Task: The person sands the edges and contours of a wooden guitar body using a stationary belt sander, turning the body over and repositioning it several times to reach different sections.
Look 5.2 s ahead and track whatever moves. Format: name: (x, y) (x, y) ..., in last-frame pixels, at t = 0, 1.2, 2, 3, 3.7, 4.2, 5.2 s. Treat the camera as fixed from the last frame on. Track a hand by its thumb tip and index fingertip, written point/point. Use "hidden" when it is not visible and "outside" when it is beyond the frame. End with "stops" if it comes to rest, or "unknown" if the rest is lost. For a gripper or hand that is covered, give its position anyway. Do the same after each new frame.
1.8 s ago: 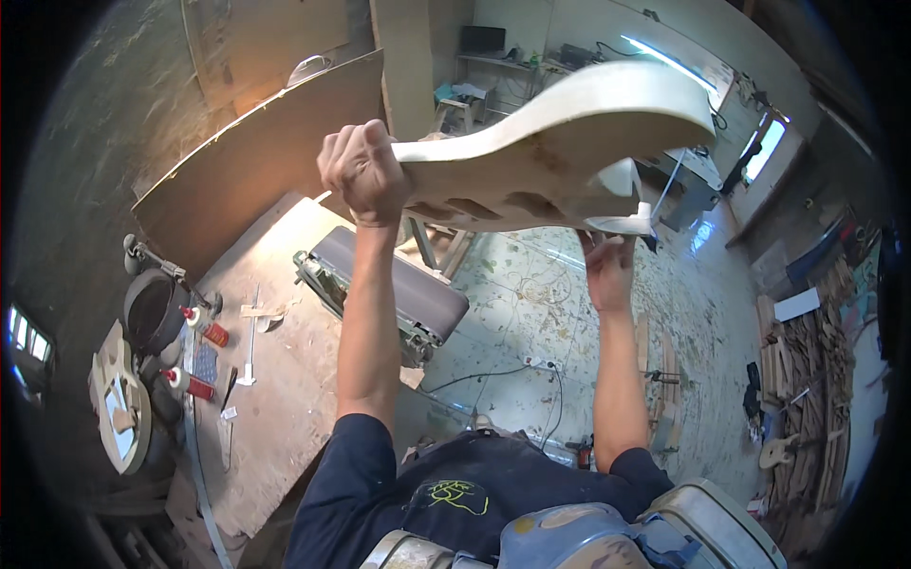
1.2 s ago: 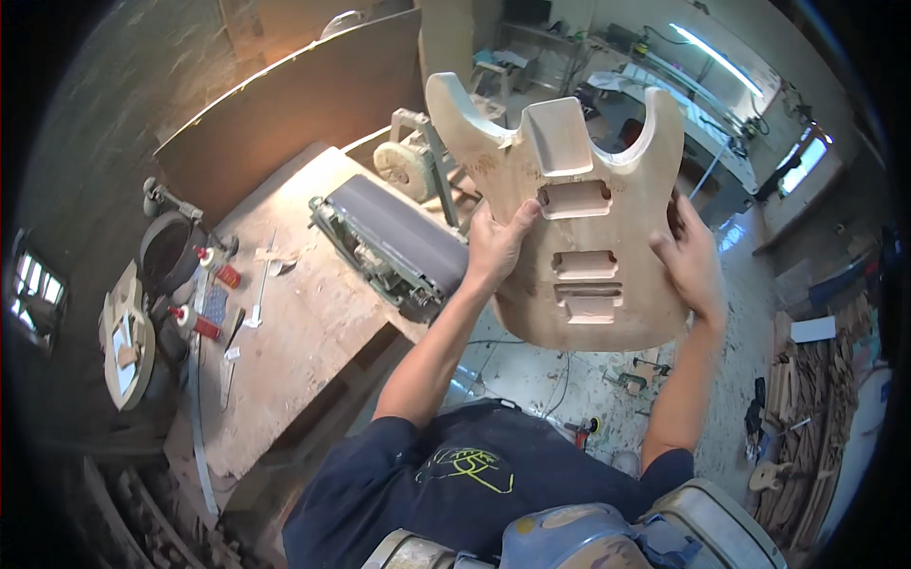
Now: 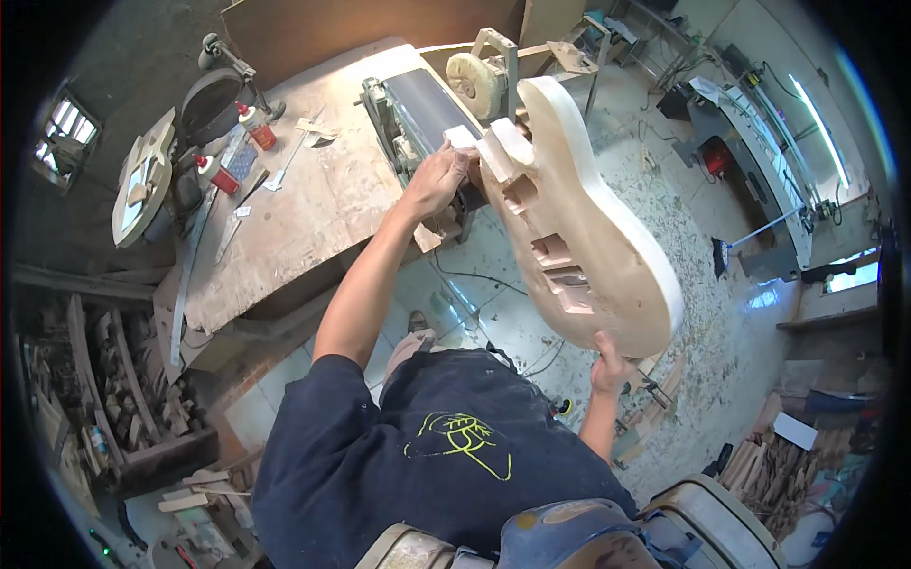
unfinished wooden guitar body: (576, 228) (608, 222) (570, 60) (540, 222) (589, 231) (612, 116) (572, 228)
left hand: (466, 150)/(485, 153) (472, 145)/(479, 172) (441, 108)/(482, 143) (470, 127)/(455, 140) (477, 152)/(466, 180) (464, 128)/(470, 166) (472, 144)/(461, 174)
right hand: (597, 338)/(634, 316) (674, 344)/(711, 312) outside (552, 332)/(571, 317) (632, 370)/(667, 346) (665, 23)/(671, 23) (617, 361)/(644, 336)

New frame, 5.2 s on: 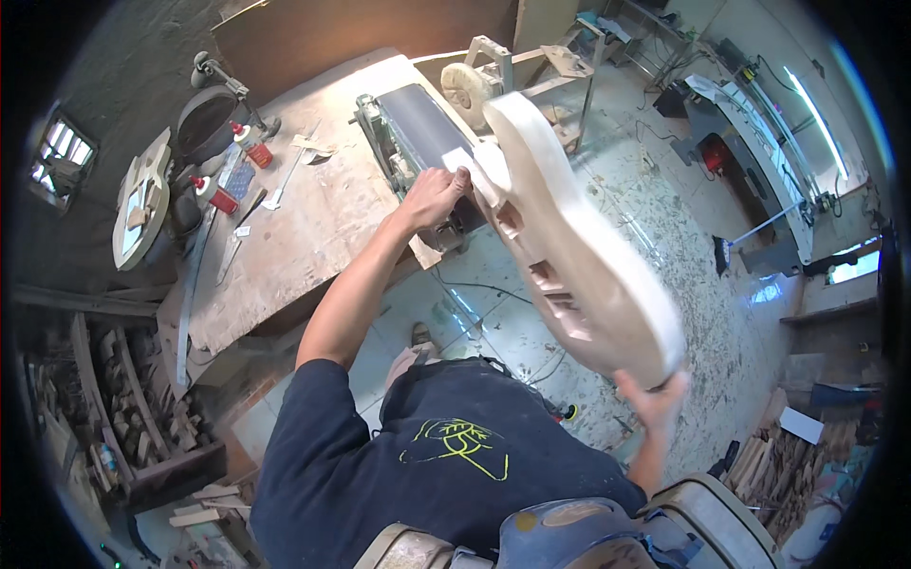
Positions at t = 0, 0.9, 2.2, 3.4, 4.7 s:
unfinished wooden guitar body: (569, 245) (616, 288) (531, 291) (503, 282) (554, 327)
left hand: (464, 164)/(456, 192) (522, 224)/(506, 237) (476, 260)/(482, 254) (462, 256)/(472, 261) (484, 304)/(498, 279)
right hand: (618, 375)/(645, 349) (666, 409)/(699, 388) (545, 326)/(573, 300) (507, 292)/(529, 276) (605, 376)/(614, 363)

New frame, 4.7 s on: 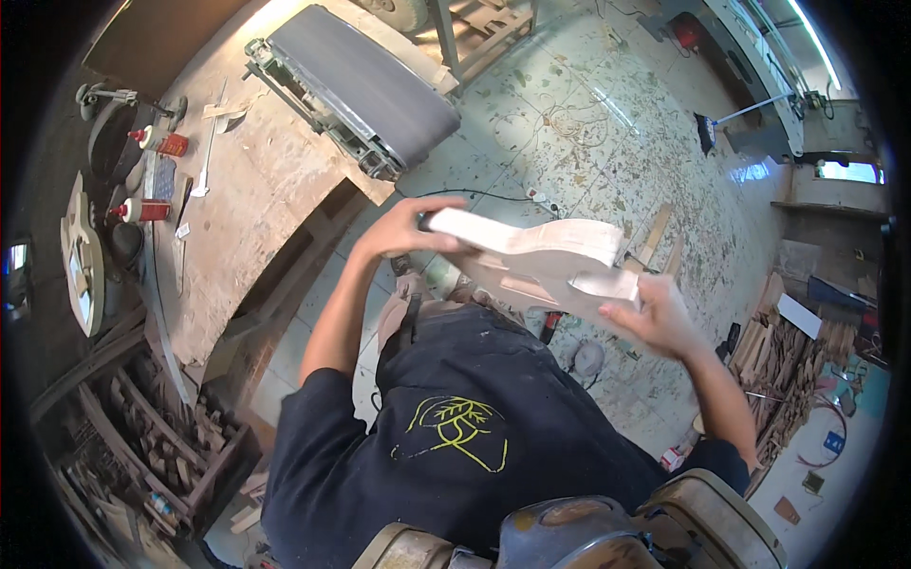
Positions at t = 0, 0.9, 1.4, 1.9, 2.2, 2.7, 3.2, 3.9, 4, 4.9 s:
unfinished wooden guitar body: (538, 260) (482, 209) (485, 212) (498, 222) (501, 231) (496, 226) (589, 261) (573, 138) (565, 131) (494, 134)
left hand: (450, 245)/(461, 206) (414, 164)/(422, 159) (415, 177)/(424, 174) (439, 185)/(447, 186) (449, 201)/(458, 205) (442, 215)/(441, 220) (554, 251)/(540, 220) (461, 118)/(492, 123) (456, 124)/(479, 136) (361, 120)/(405, 97)
right hand: (604, 317)/(613, 297) (506, 249)/(527, 236) (499, 234)/(525, 234) (499, 230)/(531, 232) (495, 226)/(525, 226) (505, 225)/(524, 222) (637, 261)/(648, 234) (605, 269)/(631, 235) (609, 262)/(639, 227) (546, 263)/(562, 239)

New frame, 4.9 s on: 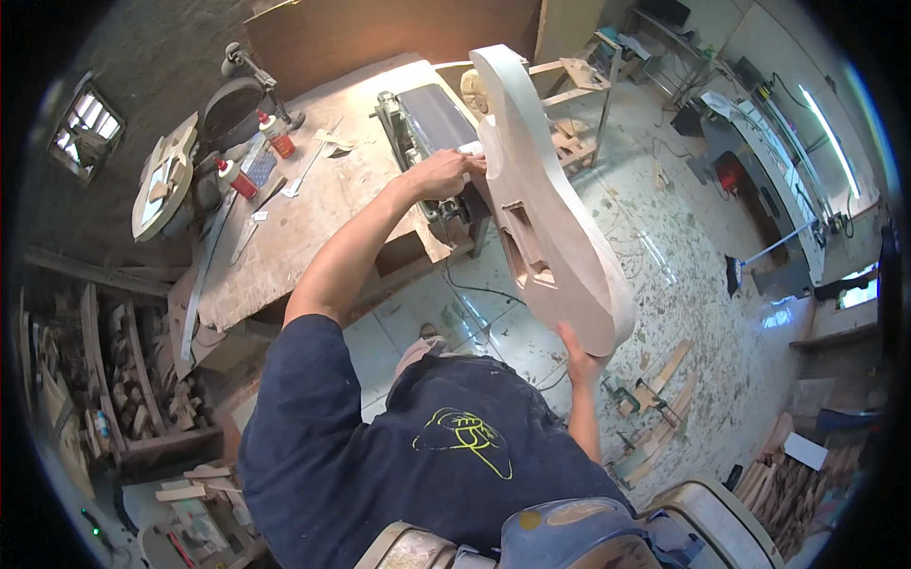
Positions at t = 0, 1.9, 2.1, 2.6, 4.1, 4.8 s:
unfinished wooden guitar body: (544, 213) (581, 188) (549, 216) (539, 215) (603, 372) (555, 360)
left hand: (452, 179)/(487, 174) (474, 176)/(484, 180) (481, 180)/(479, 182) (475, 180)/(477, 182) (576, 340)/(558, 341) (505, 296)/(501, 274)
right hand: (563, 324)/(580, 309) (628, 266)/(657, 231) (570, 334)/(587, 320) (567, 334)/(583, 321) (673, 382)/(650, 381) (586, 406)/(608, 397)

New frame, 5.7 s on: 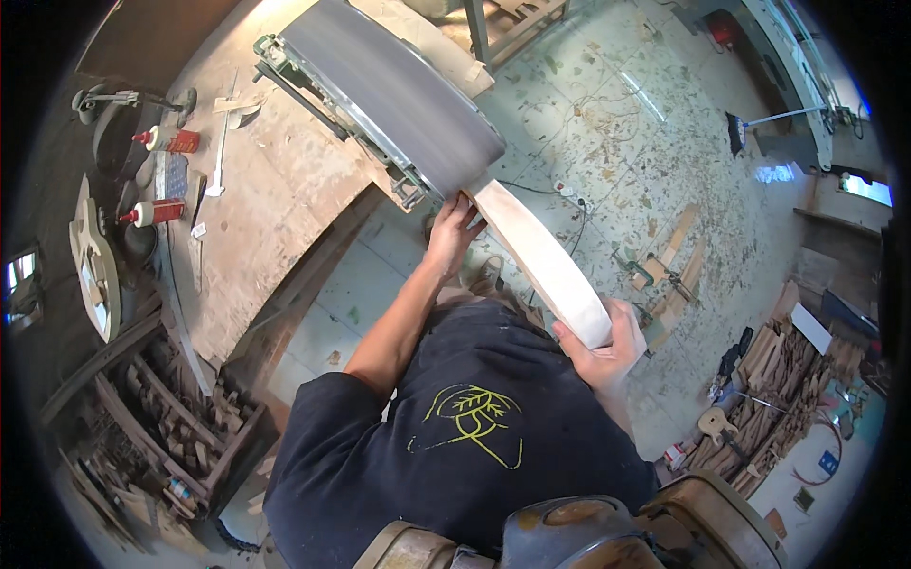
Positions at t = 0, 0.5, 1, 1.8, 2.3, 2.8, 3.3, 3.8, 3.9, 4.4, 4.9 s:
unfinished wooden guitar body: (538, 263) (535, 243) (527, 237) (544, 270) (536, 244) (533, 233) (513, 220) (542, 230) (546, 234) (544, 241) (537, 228)
left hand: (465, 197)/(470, 184) (463, 197)/(467, 191) (454, 185)/(460, 178) (473, 208)/(482, 201) (464, 192)/(472, 183) (466, 192)/(477, 185) (467, 190)/(477, 191) (476, 193)/(487, 184) stops
right hand: (558, 326)/(595, 294) (554, 299)/(589, 264) (538, 274)/(567, 242) (569, 340)/(602, 307) (547, 302)/(579, 273) (538, 274)/(568, 253) (509, 237)/(539, 231) (551, 282)/(588, 270) (557, 290)/(594, 275) (558, 302)/(593, 280) (539, 266)/(570, 254)

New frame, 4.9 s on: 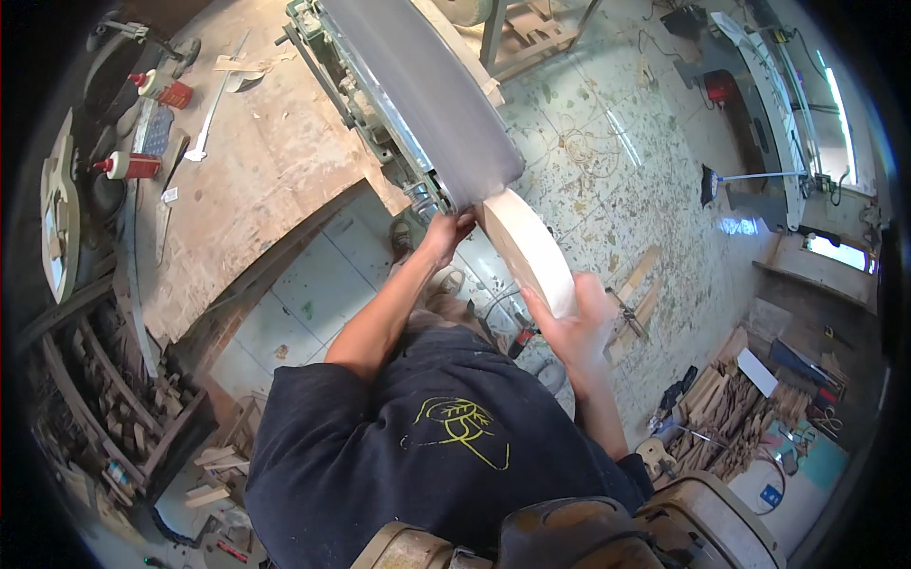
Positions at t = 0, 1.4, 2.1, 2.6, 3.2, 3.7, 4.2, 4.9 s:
unfinished wooden guitar body: (524, 253) (415, 366) (286, 419) (301, 421) (500, 376) (555, 316) (542, 287) (551, 281)
left hand: (462, 206)/(474, 199) (327, 349)/(321, 315) (228, 434)/(206, 403) (248, 426)/(210, 391) (437, 313)/(440, 282) (471, 252)/(484, 222) (461, 226)/(470, 190) (468, 227)/(474, 190)
right hand: (531, 292)/(562, 285) (504, 395)/(503, 385) (395, 426)/(382, 412) (397, 446)/(390, 423) (533, 450)/(565, 427) (587, 394)/(621, 362) (577, 351)/(613, 313) (581, 336)/(616, 293)

